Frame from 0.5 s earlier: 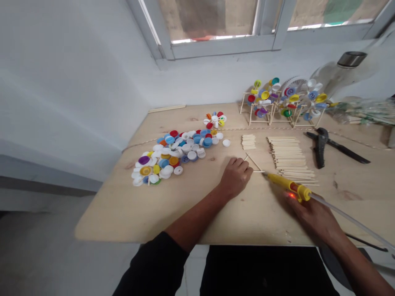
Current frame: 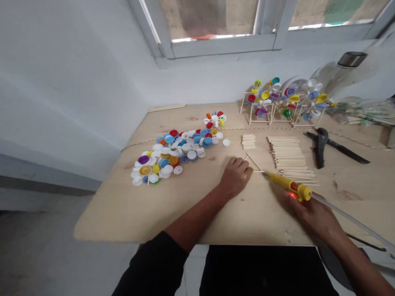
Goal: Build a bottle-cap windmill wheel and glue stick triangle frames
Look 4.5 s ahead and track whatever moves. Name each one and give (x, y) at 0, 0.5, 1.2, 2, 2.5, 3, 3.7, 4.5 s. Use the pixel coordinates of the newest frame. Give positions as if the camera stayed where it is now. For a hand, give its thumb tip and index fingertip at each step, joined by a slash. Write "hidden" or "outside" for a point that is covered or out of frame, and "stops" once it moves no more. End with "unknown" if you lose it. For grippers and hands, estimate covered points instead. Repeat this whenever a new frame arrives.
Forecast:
yellow hot glue gun: (291, 186) (294, 187) (292, 186) (298, 188) (297, 190) (291, 191) (261, 183) (259, 182)
thin wooden stick: (254, 172) (255, 172) (254, 172) (253, 172) (253, 172) (249, 163) (244, 163) (244, 163)
left hand: (250, 171)/(247, 175) (249, 171)/(247, 175) (250, 171)/(247, 175) (251, 174)/(250, 172) (251, 172)/(248, 174) (245, 165)/(246, 166) (241, 165)/(242, 165) (242, 165)/(242, 165)
right hand: (287, 193)/(286, 194) (288, 193)/(288, 197) (288, 193)/(287, 192) (291, 195)/(290, 196) (291, 197)/(288, 197) (285, 197)/(283, 198) (256, 189)/(257, 191) (254, 188)/(257, 192)

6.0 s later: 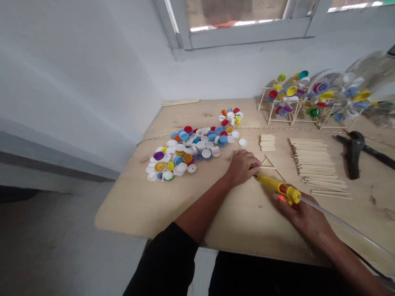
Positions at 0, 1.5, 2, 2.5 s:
yellow hot glue gun: (281, 189) (389, 194) stops
thin wooden stick: (263, 167) (264, 164) (274, 178) (273, 178)
left hand: (260, 169)/(260, 169) (261, 167)/(262, 168) (271, 179)/(271, 180) (272, 180)/(272, 181)
right hand: (276, 196)/(277, 197) (364, 201)/(352, 194) unknown

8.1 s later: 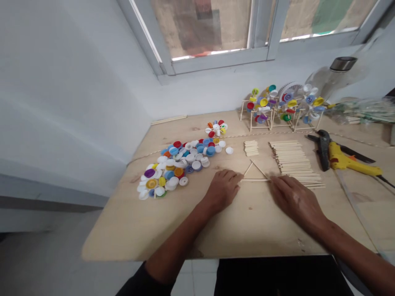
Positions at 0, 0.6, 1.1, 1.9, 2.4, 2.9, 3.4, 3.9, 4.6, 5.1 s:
left hand: (237, 187)/(244, 179) (237, 190)/(242, 181) (239, 182)/(240, 183) (239, 184)/(243, 181) (240, 185)/(243, 181) (240, 185)/(243, 181) (235, 181)/(241, 178) (248, 171)/(245, 172) (242, 173)/(239, 173) (242, 168)/(245, 165)
right hand: (277, 188)/(270, 178) (275, 191)/(269, 181) (275, 190)/(269, 180) (276, 191)/(268, 180) (276, 190)/(268, 181) (275, 190)/(267, 181) (285, 194)/(277, 181) (284, 205)/(277, 195) stops

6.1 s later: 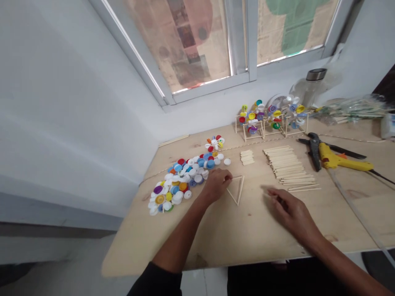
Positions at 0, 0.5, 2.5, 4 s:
wooden stick triangle frame: (236, 187) (237, 192) (222, 192) (206, 201)
thin wooden stick: (241, 191) (243, 195) (229, 196) (211, 203)
left hand: (229, 181)/(231, 183) (230, 185)/(230, 186) (219, 186)/(217, 186) (200, 195)/(202, 195)
right hand: (274, 201)/(268, 191) (247, 190)/(242, 188) (306, 164)/(296, 164) (310, 180)/(308, 184)

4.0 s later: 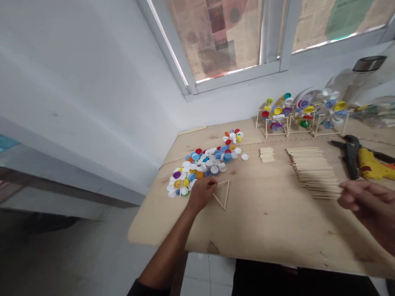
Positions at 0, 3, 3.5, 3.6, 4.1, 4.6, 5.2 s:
wooden stick triangle frame: (222, 192) (210, 194) stops
thin wooden stick: (226, 195) (216, 194) stops
left hand: (215, 186)/(217, 187) (215, 206)/(214, 208) (211, 204)/(211, 203) (214, 202)/(214, 200) (303, 216)/(309, 202) (281, 182)/(291, 205) (271, 178)/(275, 181)

